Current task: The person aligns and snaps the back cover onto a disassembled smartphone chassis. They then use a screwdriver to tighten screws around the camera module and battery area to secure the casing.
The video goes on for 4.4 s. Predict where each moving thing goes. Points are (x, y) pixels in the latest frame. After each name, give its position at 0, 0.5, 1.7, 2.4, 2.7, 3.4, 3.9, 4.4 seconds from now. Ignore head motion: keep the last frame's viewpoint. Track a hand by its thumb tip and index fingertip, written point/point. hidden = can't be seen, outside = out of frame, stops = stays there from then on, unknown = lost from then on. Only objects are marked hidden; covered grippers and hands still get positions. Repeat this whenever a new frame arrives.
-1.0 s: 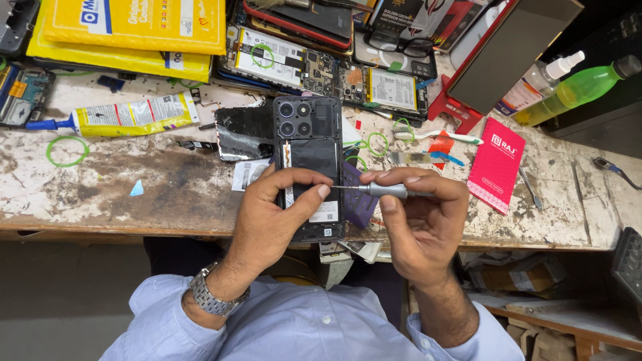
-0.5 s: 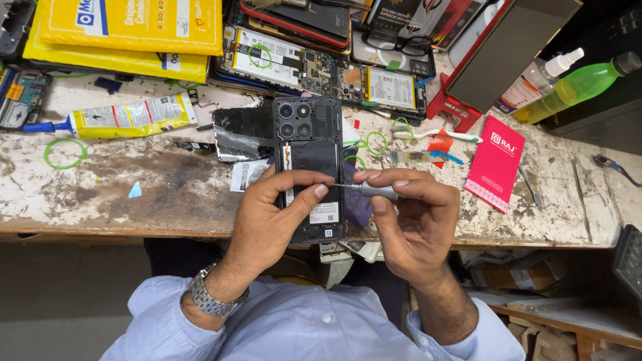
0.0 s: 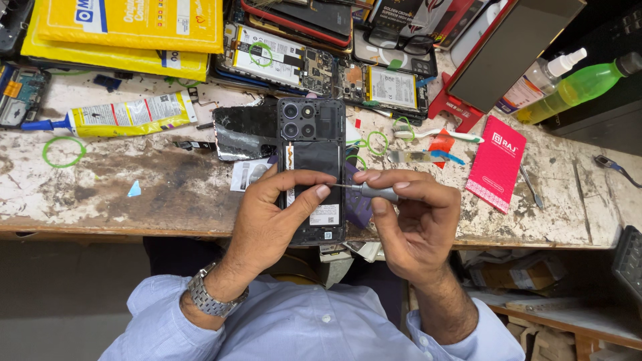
black smartphone without back cover: (312, 168) (293, 150) (282, 142) (282, 144) (283, 145) (286, 143) (287, 148) (275, 145)
silver precision screwdriver: (377, 192) (385, 203) (343, 218) (340, 215) hidden hidden hidden (407, 203)
left hand: (325, 192)/(330, 181) (311, 192)/(311, 147) (297, 192)/(299, 137) (297, 193)/(300, 139) (298, 195)/(300, 142) (296, 195)/(304, 145) (296, 194)/(257, 112) (293, 186)/(265, 119)
right hand: (376, 201)/(402, 187) (388, 211)/(417, 200) (346, 229)/(357, 224) (343, 231)/(340, 202) (337, 236)/(326, 206) (334, 237)/(323, 209) (328, 238)/(319, 209) (402, 206)/(412, 191)

